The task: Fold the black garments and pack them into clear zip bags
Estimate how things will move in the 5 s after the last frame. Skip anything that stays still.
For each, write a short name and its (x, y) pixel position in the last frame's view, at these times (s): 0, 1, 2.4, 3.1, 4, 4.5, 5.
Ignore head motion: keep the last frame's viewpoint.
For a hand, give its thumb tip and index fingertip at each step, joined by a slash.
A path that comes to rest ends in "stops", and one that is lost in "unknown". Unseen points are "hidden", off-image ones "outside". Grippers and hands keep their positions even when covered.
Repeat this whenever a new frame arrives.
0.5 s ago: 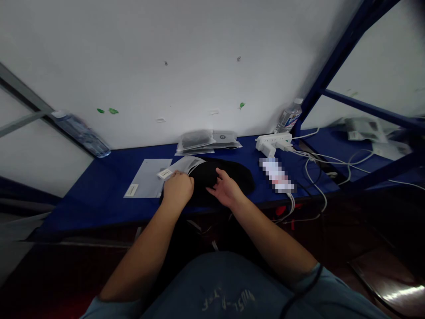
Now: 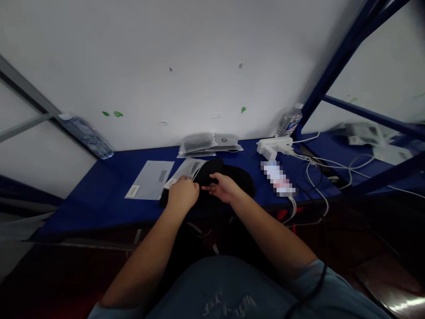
clear zip bag: (186, 171) (181, 170) (184, 178) (175, 174) (190, 171) (190, 171) (185, 173)
folded black garment: (207, 172) (201, 173) (202, 177) (200, 178) (204, 176) (203, 174) (199, 174)
left hand: (193, 184)/(191, 185) (193, 180)/(184, 171) (196, 166)/(196, 166) (200, 163)/(199, 163) (192, 192)/(191, 172) (190, 186)/(199, 175) (195, 187)/(203, 176)
right hand: (209, 176)/(208, 176) (197, 177)/(195, 176) (206, 177)/(200, 171) (206, 175)/(201, 168) (212, 171)/(207, 164) (208, 179)/(203, 179) (208, 185)/(196, 176)

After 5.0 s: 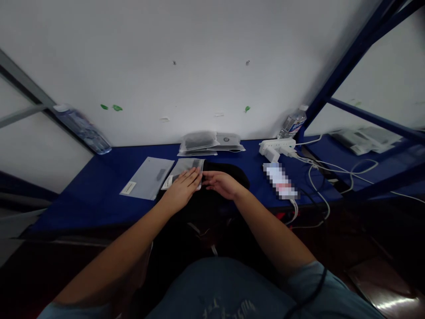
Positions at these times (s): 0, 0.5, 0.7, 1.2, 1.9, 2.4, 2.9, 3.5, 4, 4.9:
clear zip bag: (186, 172) (193, 177) (192, 181) (184, 169) (194, 169) (189, 169) (192, 171) (188, 171) (185, 168) (188, 163)
folded black garment: (201, 174) (203, 177) (203, 180) (201, 178) (202, 173) (199, 170) (198, 172) (194, 172) (193, 167) (195, 161)
left hand: (196, 186)/(204, 175) (200, 171)/(198, 161) (205, 164)/(200, 165) (205, 164)/(206, 164) (190, 189)/(197, 173) (194, 184)/(204, 172) (191, 188)/(197, 173) (195, 188)/(204, 176) (191, 182)/(198, 166) (181, 175)/(187, 160)
right hand: (209, 185)/(197, 176) (211, 173)/(206, 166) (210, 172)/(205, 167) (208, 173)/(204, 167) (209, 183)/(201, 183) (209, 186)/(199, 183) (211, 173)/(208, 169) (205, 177)/(196, 173) (197, 186)/(191, 182) (190, 171)/(188, 173)

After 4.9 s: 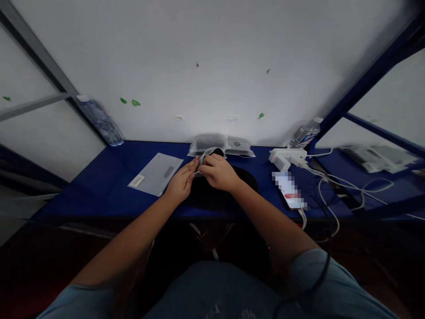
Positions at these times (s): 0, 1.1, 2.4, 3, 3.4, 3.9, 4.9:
clear zip bag: (201, 163) (203, 171) (205, 172) (204, 171) (201, 169) (204, 169) (201, 166)
folded black garment: (207, 162) (206, 174) (208, 175) (205, 174) (203, 172) (206, 172) (204, 168)
left hand: (193, 175)/(200, 161) (205, 189)/(215, 180) (205, 190)/(216, 182) (205, 189)/(214, 180) (200, 185)/(211, 177) (202, 190)/(212, 176) (198, 172)/(203, 169)
right hand: (202, 171)/(199, 173) (216, 181)/(212, 177) (225, 170)/(224, 170) (209, 192)/(208, 186) (212, 182)/(211, 185) (215, 175)/(215, 177) (214, 173)/(208, 162)

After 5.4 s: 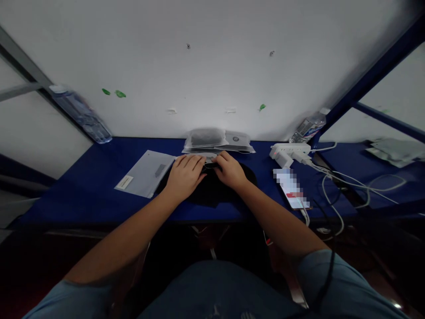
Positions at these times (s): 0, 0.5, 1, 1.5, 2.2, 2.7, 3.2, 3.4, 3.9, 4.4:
left hand: (205, 172)/(207, 159) (201, 173)/(207, 170) (204, 176)/(209, 176) (203, 176)/(208, 173) (204, 174)/(205, 174) (207, 176)/(207, 176) (205, 173)/(206, 171) (204, 172)/(205, 170) (200, 171)/(203, 169) (199, 171)/(203, 173)
right hand: (216, 167)/(210, 164) (209, 176)/(210, 167) (211, 175)/(210, 172) (220, 171)/(218, 173) (220, 172)/(218, 169) (220, 168)/(218, 168) (207, 173)/(208, 171) (207, 171)/(209, 172) (209, 168)/(209, 169) (205, 172)/(205, 173)

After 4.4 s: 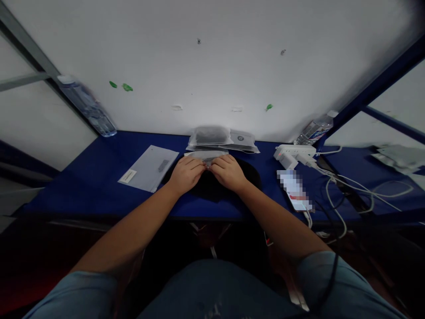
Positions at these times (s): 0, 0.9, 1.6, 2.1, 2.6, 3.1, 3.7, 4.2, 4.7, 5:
left hand: (204, 168)/(207, 170) (200, 163)/(204, 167) (206, 164)/(206, 164) (214, 159)/(216, 154) (214, 164)/(213, 163) (214, 166)/(215, 166) (215, 167)/(216, 167) (215, 169)/(216, 170) (213, 165)/(214, 165) (213, 166)/(214, 166)
right hand: (209, 169)/(209, 171) (209, 171)/(209, 160) (213, 165)/(209, 162) (219, 158)/(214, 157) (218, 164)/(212, 160) (220, 164)/(217, 158) (220, 167)/(215, 161) (220, 163)/(220, 166) (216, 167)/(216, 168) (215, 168)/(214, 170)

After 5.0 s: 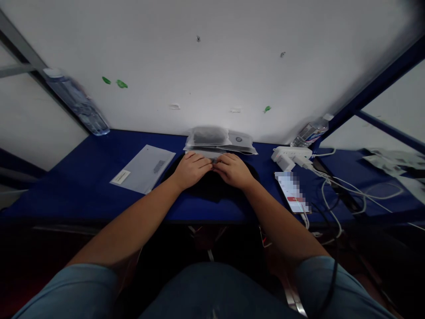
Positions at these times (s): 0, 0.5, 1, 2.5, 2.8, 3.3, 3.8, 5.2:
left hand: (212, 168)/(212, 168) (212, 167)/(212, 167) (210, 165)/(209, 164) (208, 163)/(211, 161) (206, 162)/(209, 162) (202, 147)/(204, 148) (201, 152)/(203, 154) (208, 158)/(208, 161)
right hand: (214, 169)/(213, 171) (218, 166)/(214, 170) (215, 169)/(213, 167) (213, 162)/(214, 164) (214, 162)/(213, 163) (212, 148)/(209, 152) (202, 155)/(205, 156) (209, 160)/(210, 159)

